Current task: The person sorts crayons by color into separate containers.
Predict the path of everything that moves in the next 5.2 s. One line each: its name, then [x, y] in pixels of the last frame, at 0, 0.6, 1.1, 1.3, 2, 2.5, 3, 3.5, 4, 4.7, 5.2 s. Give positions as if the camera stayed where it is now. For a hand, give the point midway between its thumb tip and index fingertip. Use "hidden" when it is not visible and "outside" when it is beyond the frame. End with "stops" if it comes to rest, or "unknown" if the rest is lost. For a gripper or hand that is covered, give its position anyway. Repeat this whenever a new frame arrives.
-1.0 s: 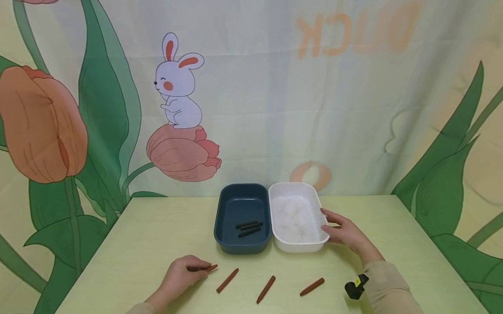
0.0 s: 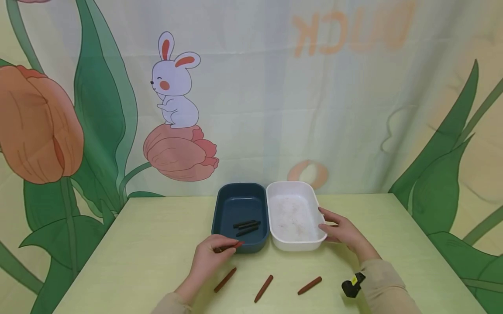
reddish-brown crayon: [229, 247] [260, 233] [280, 227] [287, 224] [291, 219] [292, 216] [292, 229] stops
left hand: [238, 238] [264, 225] [282, 220] [288, 217] [292, 213] [291, 210] [291, 204] [290, 206] [287, 210] [274, 215] [260, 221]

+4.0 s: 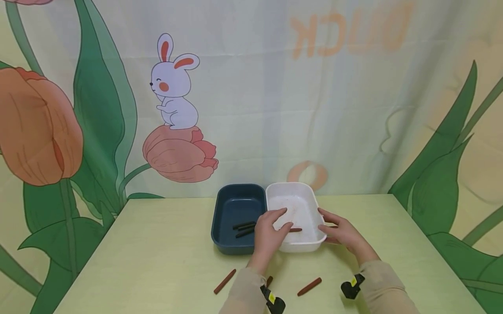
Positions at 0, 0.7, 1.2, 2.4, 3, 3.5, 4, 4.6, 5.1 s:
left hand: [286, 211] [273, 216] [259, 222] [231, 244] [228, 255] [232, 261] [234, 266] [233, 268] [237, 263]

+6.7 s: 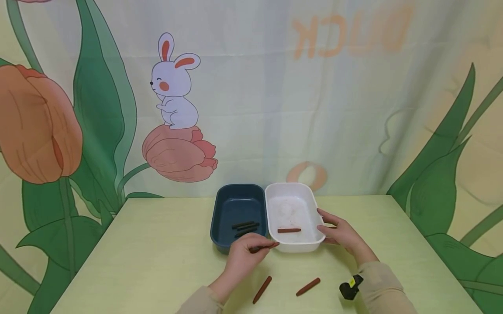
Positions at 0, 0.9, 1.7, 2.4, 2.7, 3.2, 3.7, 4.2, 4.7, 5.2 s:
reddish-brown crayon: [265, 247] [282, 226] [289, 216] [287, 235] stops
left hand: [271, 238] [285, 220] [291, 211] [292, 206] [292, 206] [293, 211] [293, 221] [286, 231] [280, 243] [273, 259]

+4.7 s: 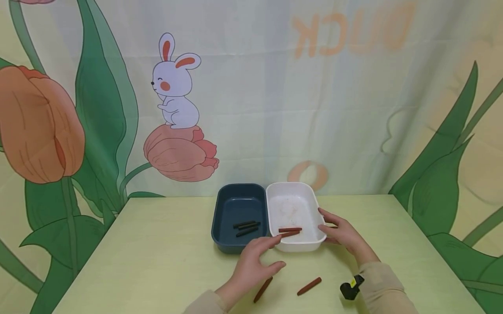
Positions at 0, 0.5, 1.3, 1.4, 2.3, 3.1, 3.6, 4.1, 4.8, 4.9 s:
reddish-brown crayon: [263, 290] [263, 290] [263, 290] [263, 290] [264, 285] [268, 278] [277, 264] [279, 244] [284, 219] [285, 217]
left hand: [281, 242] [274, 259] [269, 273] [268, 273] [268, 276] [271, 269] [279, 256] [281, 237] [285, 215] [286, 213]

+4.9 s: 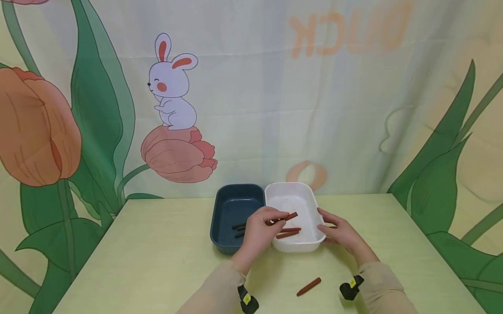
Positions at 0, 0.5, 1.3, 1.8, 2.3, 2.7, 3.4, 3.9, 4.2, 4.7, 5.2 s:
reddish-brown crayon: [284, 218] [287, 211] [294, 218] [294, 217] [297, 238] stops
left hand: [285, 213] [288, 207] [294, 213] [295, 213] [295, 208] [298, 209] [300, 218] [305, 228] [308, 234] [311, 250] [313, 264]

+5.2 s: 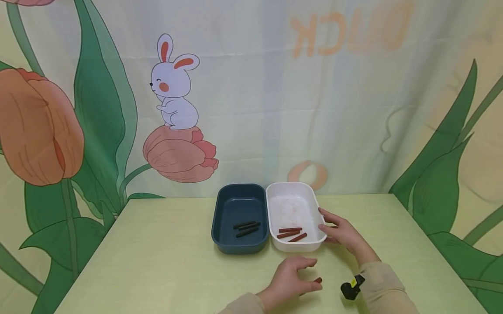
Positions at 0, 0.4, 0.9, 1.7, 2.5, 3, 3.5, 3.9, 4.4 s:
reddish-brown crayon: [317, 281] [317, 281] [312, 284] [309, 277] [299, 236] [290, 219] [287, 210] [286, 203] [285, 226]
left hand: [314, 263] [313, 270] [312, 274] [307, 269] [298, 229] [289, 215] [287, 207] [286, 200] [285, 194]

